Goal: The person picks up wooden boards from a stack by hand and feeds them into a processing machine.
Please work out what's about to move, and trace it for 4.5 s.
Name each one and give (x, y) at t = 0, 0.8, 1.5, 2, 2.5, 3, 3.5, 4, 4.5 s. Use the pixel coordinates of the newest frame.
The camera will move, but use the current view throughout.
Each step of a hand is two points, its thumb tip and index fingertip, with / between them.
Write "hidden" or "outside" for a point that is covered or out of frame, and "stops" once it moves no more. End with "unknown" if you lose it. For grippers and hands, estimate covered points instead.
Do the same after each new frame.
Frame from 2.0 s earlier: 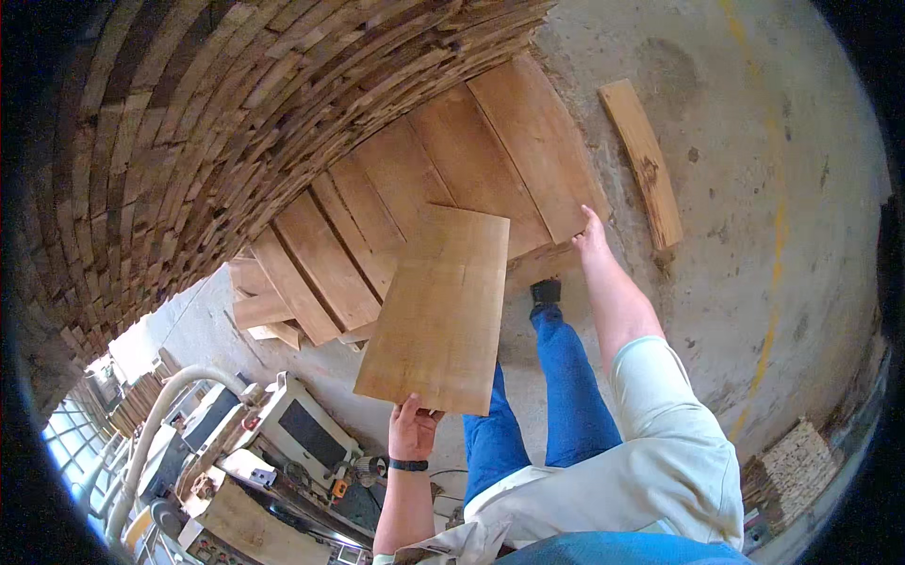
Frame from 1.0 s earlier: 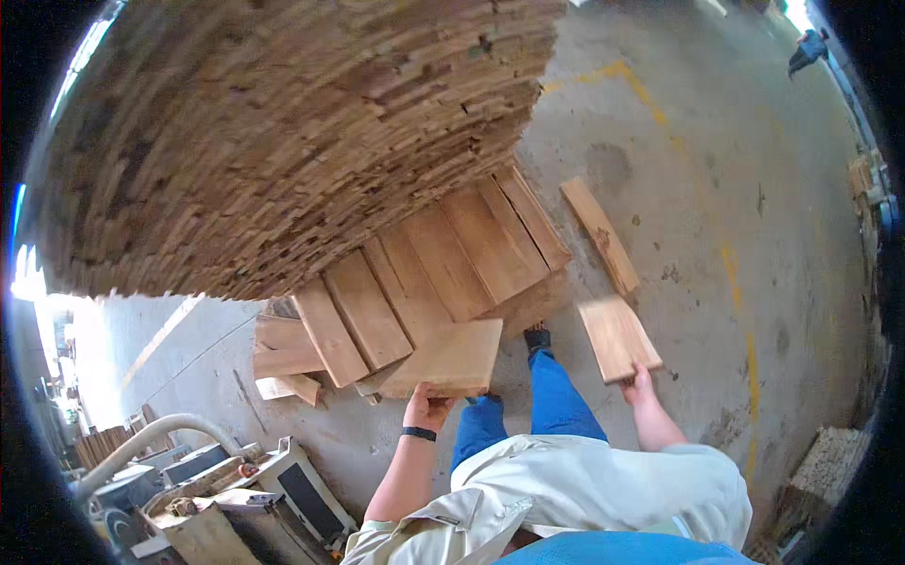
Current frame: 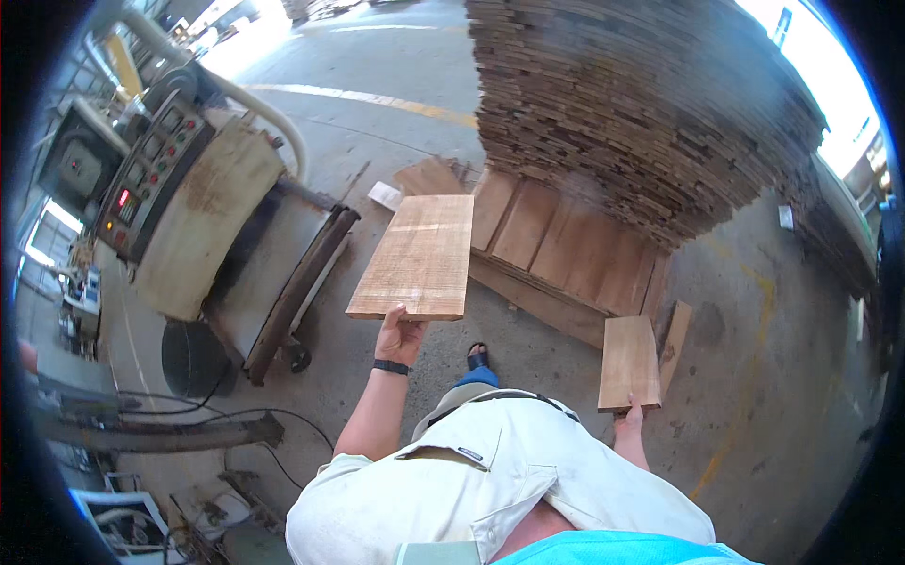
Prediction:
wide light-brown wooden board: (420, 257) (247, 320) (256, 306) (246, 291) (250, 284) (240, 276) (237, 274) (234, 273) (228, 269)
reddish-brown wooden board: (629, 363) (369, 257) (294, 259) (270, 244) (272, 236) (260, 228) (254, 227) stops
left hand: (404, 307)/(406, 296) (264, 364)/(264, 354) (287, 346)/(296, 340) (288, 315)/(280, 313) (298, 323)/(282, 308) (277, 305)/(263, 292) unknown
right hand: (630, 394)/(630, 391) (435, 300)/(436, 287) (340, 284)/(346, 286) (329, 269)/(319, 250) (328, 267)/(311, 251) (304, 248)/(288, 239) (291, 239)/(278, 234) (284, 237)/(276, 230) (299, 231)/(293, 225)

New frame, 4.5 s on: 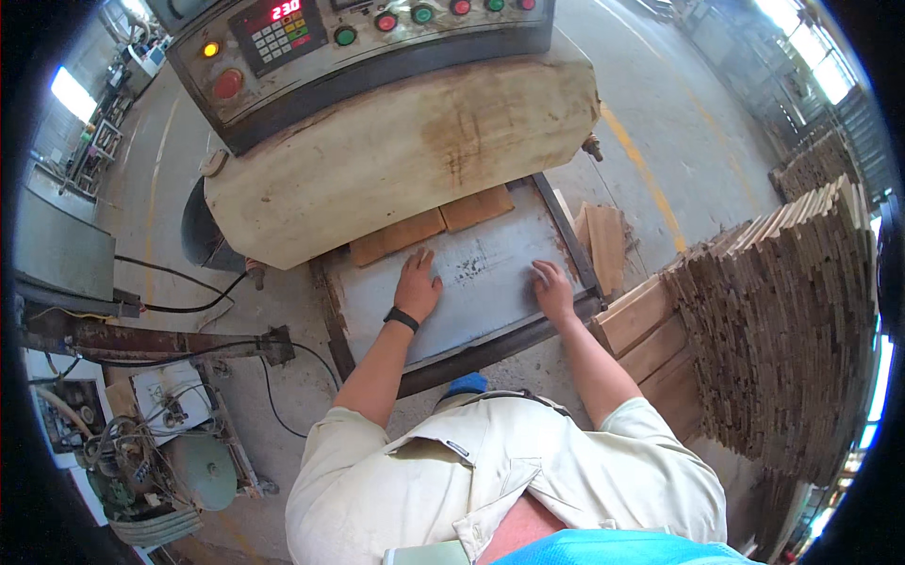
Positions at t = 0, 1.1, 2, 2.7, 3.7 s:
narrow tan wooden board: (633, 315) (633, 315) (633, 315) (633, 315) (609, 327)
left hand: (435, 281)/(430, 253) (611, 456)/(629, 444) (617, 370)/(623, 361) (574, 381)/(573, 374) (603, 341)/(596, 341)
right hand: (540, 281)/(537, 264) (531, 514)/(529, 515) (610, 412)/(608, 410) (606, 347)/(592, 352) (615, 365)/(602, 361)

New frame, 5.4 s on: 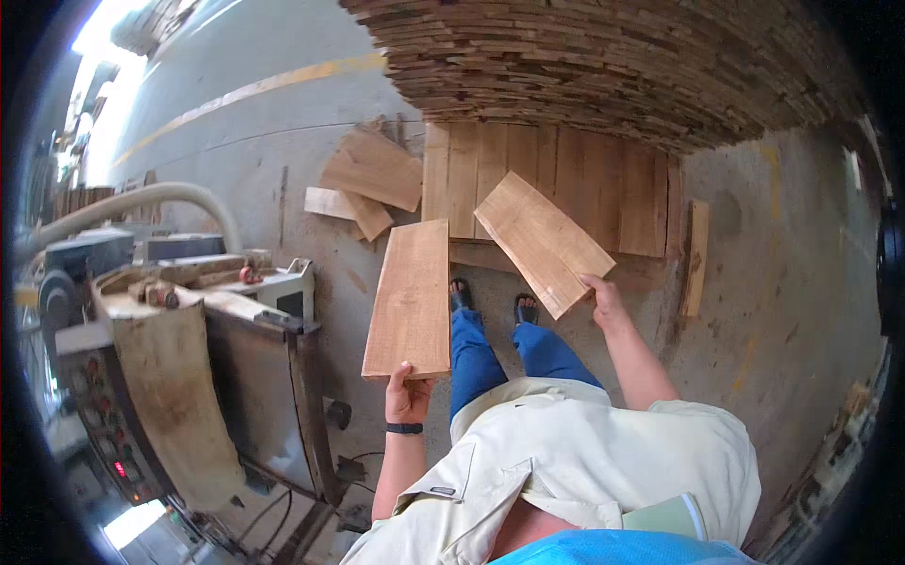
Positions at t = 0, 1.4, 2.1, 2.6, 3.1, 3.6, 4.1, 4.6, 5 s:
narrow tan wooden board: (412, 298) (288, 509) (283, 465) (272, 459) (254, 443) (243, 437) (235, 443) (225, 447) (225, 447)
tan wooden board with dark grain marks: (544, 243) (276, 419) (271, 405) (259, 400) (242, 396) (230, 397) (224, 400) (212, 403) (212, 403)
left hand: (407, 364)/(407, 351) (351, 513)/(331, 515) (342, 470)/(321, 463) (337, 462)/(313, 456) (297, 445)/(277, 438) (278, 437)/(260, 430) (274, 444)/(258, 439) (277, 450)/(262, 443) (291, 441)/(277, 428)
right hand: (584, 277)/(580, 275) (347, 442)/(319, 429) (344, 409)/(311, 415) (327, 400)/(298, 396) (288, 394)/(266, 390) (265, 392)/(245, 387) (262, 394)/(249, 384) (246, 396)/(238, 383) (345, 359)/(337, 351)

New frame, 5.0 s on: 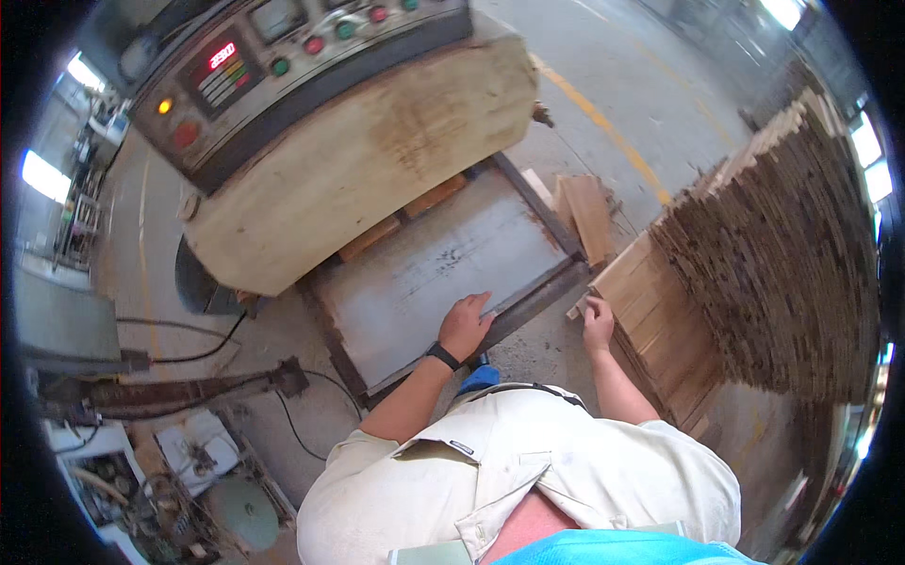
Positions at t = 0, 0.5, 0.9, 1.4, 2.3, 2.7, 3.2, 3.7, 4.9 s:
wooden board with a long dark crack: hidden (673, 339) (673, 339) (673, 339) (673, 339) (675, 335) (694, 340) (690, 338) (689, 331)
smooth brown wooden board: hidden (682, 360) (682, 360) (682, 360) (682, 360) (682, 360) (682, 360) (682, 360) (686, 391)
left hand: (491, 318)/(488, 294) (592, 376)/(607, 355) (637, 452)/(656, 438) (678, 411)/(690, 400) (644, 386)/(646, 377) (631, 387)/(631, 380) (651, 362)/(641, 362) (655, 345)/(650, 346) (661, 335)/(653, 337)
right hand: (589, 307)/(589, 297) (573, 464)/(577, 460) (568, 500)/(567, 499) (600, 470)/(598, 469) (645, 375)/(636, 377) (649, 369)/(640, 372) (656, 367)/(653, 367) (659, 397)/(646, 397) (665, 424)/(666, 428)

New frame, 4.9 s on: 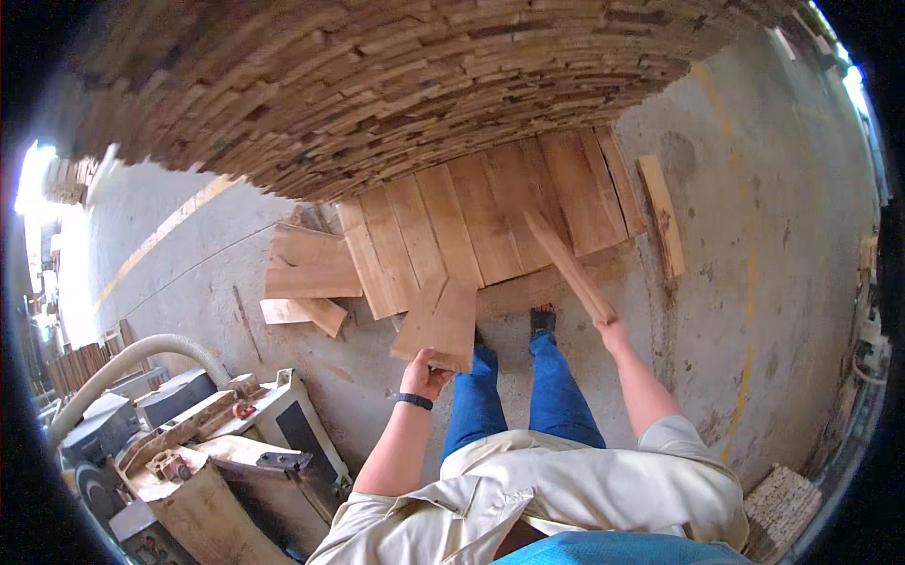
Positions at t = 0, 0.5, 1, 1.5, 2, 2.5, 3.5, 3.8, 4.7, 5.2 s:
wooden board with a long dark crack: (438, 322) (388, 400) (404, 484) outside outside (332, 560) (315, 555) (302, 554) (287, 552) (282, 546)
smooth brown wooden board: (570, 268) (604, 399) (607, 391) (479, 410) (349, 519) (309, 519) (288, 522) (277, 513) (264, 515) (256, 515)
left hand: (432, 349)/(436, 347) (392, 420)/(398, 414) (428, 514)/(425, 496) outside outside (382, 557)/(382, 542) (353, 549)/(355, 534) (331, 549)/(329, 537) (301, 547)/(301, 542) (300, 542)/(300, 533)
right hand: (593, 322)/(603, 312) (612, 403)/(614, 399) (621, 407)/(621, 397) (569, 443)/(558, 416) (414, 536)/(400, 517) (360, 527)/(363, 515) (319, 520)/(326, 513) (294, 512)/(301, 505) (267, 511)/(271, 508) (289, 504)/(289, 491)

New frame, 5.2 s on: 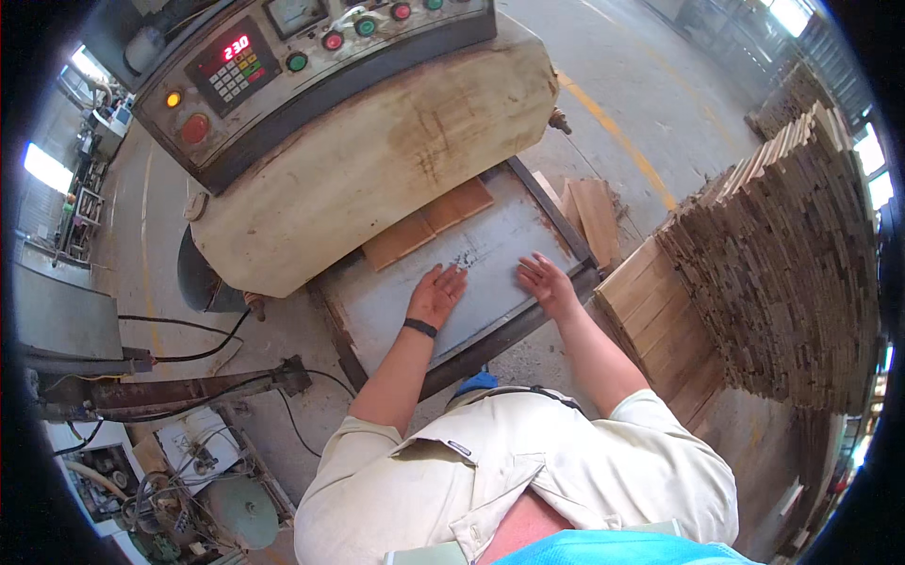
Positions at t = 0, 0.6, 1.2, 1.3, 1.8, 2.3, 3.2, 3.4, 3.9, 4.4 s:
broad brown wooden board: (694, 390) (694, 390) (694, 390) (694, 390) (694, 390) (694, 390) (694, 389) (706, 400) (721, 385) (703, 333)
left hand: (437, 271)/(445, 268) (585, 358)/(589, 351) (681, 421)/(683, 423) (688, 420)/(689, 421) (711, 384)/(710, 386) (648, 388)/(641, 387) (659, 408)/(651, 408) (665, 410)/(657, 408) (659, 398)/(652, 396) (614, 334)/(609, 335)
right hand: (542, 260)/(532, 254) (589, 462)/(589, 464) (580, 504)/(578, 507) (584, 501)/(582, 503) (639, 465)/(636, 465) (661, 427)/(655, 430) (684, 416)/(680, 414) (698, 426)/(696, 425) (727, 399)/(730, 401) (712, 341)/(719, 340)

